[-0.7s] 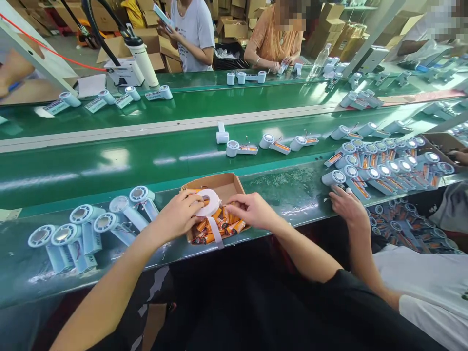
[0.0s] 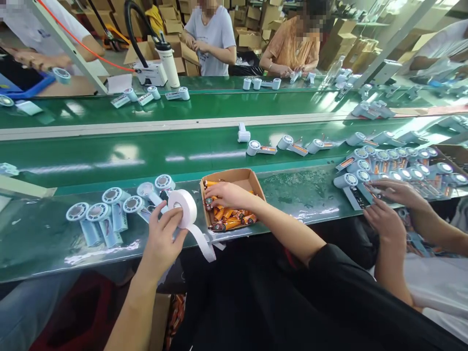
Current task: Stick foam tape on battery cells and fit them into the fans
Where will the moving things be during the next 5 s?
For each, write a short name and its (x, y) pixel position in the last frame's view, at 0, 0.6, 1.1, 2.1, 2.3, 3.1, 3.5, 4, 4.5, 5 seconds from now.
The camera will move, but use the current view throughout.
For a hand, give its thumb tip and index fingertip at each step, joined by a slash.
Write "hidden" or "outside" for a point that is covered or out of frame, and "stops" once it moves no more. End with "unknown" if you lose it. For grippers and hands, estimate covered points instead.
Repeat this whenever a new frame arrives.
white foam tape roll: (183, 208) (203, 207) (218, 216) (234, 209) (234, 204) (233, 194) (233, 194) (233, 194) (233, 194) hidden
light blue handheld fan: (244, 134) (244, 134) (244, 134) (244, 134) (244, 134) (254, 148) (259, 154) (259, 159) (260, 150) (266, 149)
orange battery cell: hidden (234, 185) (236, 183) (252, 190) (308, 144) (307, 189) (301, 155) (268, 153) hidden hidden
left hand: (180, 225)/(186, 215) (197, 220)/(208, 213) (200, 225)/(221, 221) (229, 224)/(243, 221) (227, 226)/(236, 212) unknown
right hand: (211, 204)/(205, 203) (233, 185)/(234, 186) (226, 194)/(226, 187) (258, 174)/(250, 174) (308, 145)/(305, 142) (307, 186)/(311, 182) (300, 155)/(304, 147) (269, 152)/(266, 146) (261, 159)/(259, 155) (265, 154)/(264, 154)

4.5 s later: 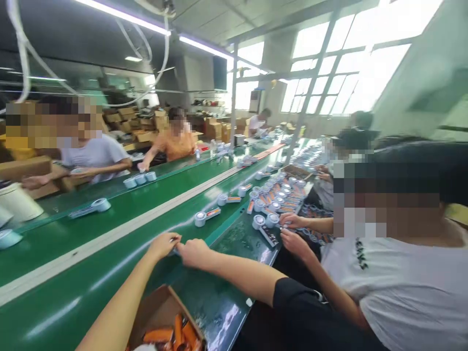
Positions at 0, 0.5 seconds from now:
right hand: (183, 254)/(181, 250) (185, 245)/(187, 244)

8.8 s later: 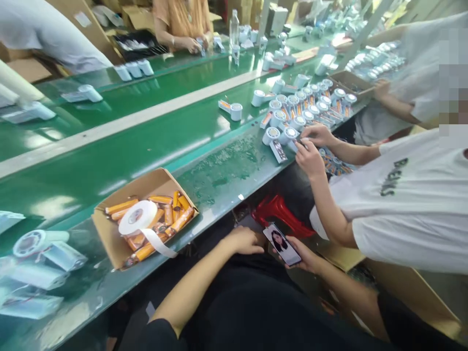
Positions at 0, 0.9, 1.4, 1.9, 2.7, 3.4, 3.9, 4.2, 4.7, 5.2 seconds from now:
white foam tape roll: (138, 217) (138, 217) (138, 217) (142, 219) (44, 284) (103, 264) (103, 261) (108, 247) (148, 232) (149, 234)
light blue handheld fan: hidden outside outside outside outside outside outside outside outside (69, 197)
orange battery cell: hidden hidden hidden hidden hidden (121, 205) (80, 251) (88, 228) (183, 163) (191, 155)
left hand: (263, 254)/(251, 254) (270, 234)/(262, 239) (265, 246)/(257, 251) (131, 237)/(139, 221) (37, 308)/(55, 304) (79, 293)/(108, 267) (54, 303)/(112, 270) (63, 289)/(120, 248) (148, 255)/(151, 232) (79, 198)/(86, 203)

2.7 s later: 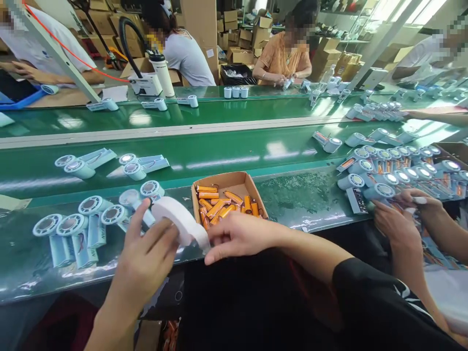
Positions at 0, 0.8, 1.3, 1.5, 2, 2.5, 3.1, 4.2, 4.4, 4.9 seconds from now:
white foam tape roll: (173, 218) (192, 224) (199, 222) (205, 213) (221, 215) (220, 218) (220, 218) (214, 198) (181, 207) (183, 240)
light blue handheld fan: (143, 169) (143, 169) (143, 169) (143, 169) (143, 169) (183, 162) (223, 159) (248, 151) stops
orange battery cell: hidden (228, 186) (225, 208) (234, 195) (285, 173) (294, 169) (231, 155) (258, 153) stops
left hand: (168, 233)/(179, 237) (178, 237)/(198, 229) (177, 236)/(205, 233) (183, 229)/(217, 219) (222, 236)/(227, 217) (180, 167)/(180, 172) (218, 155)/(220, 158) (211, 216)/(217, 202) (179, 224)/(188, 215) (178, 254)/(188, 245)
right hand: (206, 288)/(210, 272) (227, 189)/(221, 186) (222, 219)/(211, 205) (226, 204)/(224, 186) (287, 170)/(294, 159) (293, 172)/(305, 165) (231, 162)/(226, 159) (232, 238)/(230, 235) (233, 308)/(243, 299) (216, 230)/(216, 219)

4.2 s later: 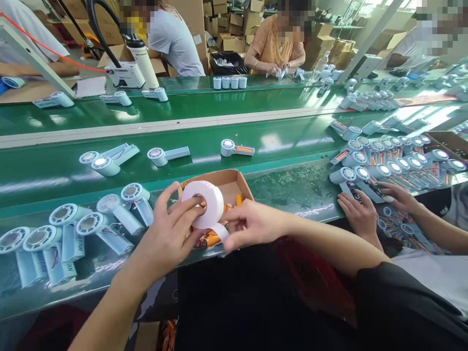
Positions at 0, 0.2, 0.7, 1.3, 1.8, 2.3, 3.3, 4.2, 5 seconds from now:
white foam tape roll: (202, 203) (165, 215) (171, 250) (202, 233) (205, 252) (213, 243) (230, 208) stops
light blue handheld fan: (165, 155) (165, 155) (165, 155) (165, 155) (165, 155) (165, 155) (207, 158) (220, 161) (223, 162)
orange battery cell: hidden hidden (215, 222) (229, 220) (259, 201) (243, 215) (268, 150) (230, 154) (233, 158)
left hand: (199, 223)/(205, 207) (163, 235)/(172, 225) (165, 265)/(174, 256) (175, 253)/(209, 250) (181, 271)/(212, 260) (203, 258)/(225, 247) (205, 164)/(204, 166) (216, 167)/(216, 169) (222, 155)/(222, 155)
right hand: (220, 249)/(220, 243) (222, 328)/(234, 312) (204, 240)/(205, 226) (222, 232)/(238, 230) (248, 198)/(260, 208) (237, 207)/(228, 207) (269, 153)/(273, 143) (231, 161)/(224, 156) (240, 152)/(239, 148)

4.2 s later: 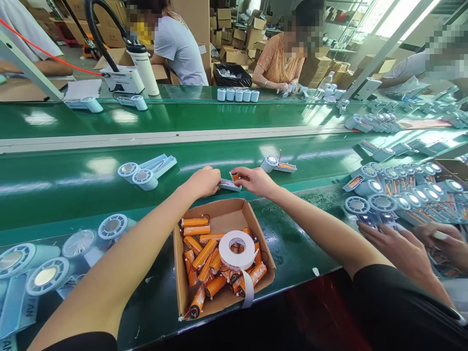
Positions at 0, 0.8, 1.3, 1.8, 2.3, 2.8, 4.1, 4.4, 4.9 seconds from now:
white foam tape roll: (237, 250) (237, 250) (237, 250) (221, 235) (157, 279) (158, 308) (223, 276) (225, 274) (219, 242)
light blue handheld fan: (224, 184) (228, 185) (233, 180) (240, 183) (267, 173) stops
light blue handheld fan: (151, 175) (151, 175) (151, 175) (151, 175) (151, 175) (151, 175) (151, 175) (151, 175) (216, 164)
orange battery cell: (236, 178) (239, 182) (240, 184) (251, 185) (285, 175) stops
orange battery cell: hidden hidden hidden hidden hidden (218, 226) (250, 259) (372, 191) (296, 190)
left hand: (218, 189)/(218, 190) (225, 174)/(225, 175) (233, 205)/(234, 198) (218, 257)/(217, 240) (157, 299)/(169, 293) (157, 320)/(162, 317) (207, 296)/(233, 287) (221, 298)/(237, 283) (215, 175)/(214, 173)
right hand: (235, 183)/(228, 176) (246, 174)/(244, 168) (272, 167)/(271, 168) (254, 186)/(252, 184) outside (216, 240)/(209, 230) (241, 294)/(233, 253) (353, 202)/(342, 188) (295, 193)/(295, 175)

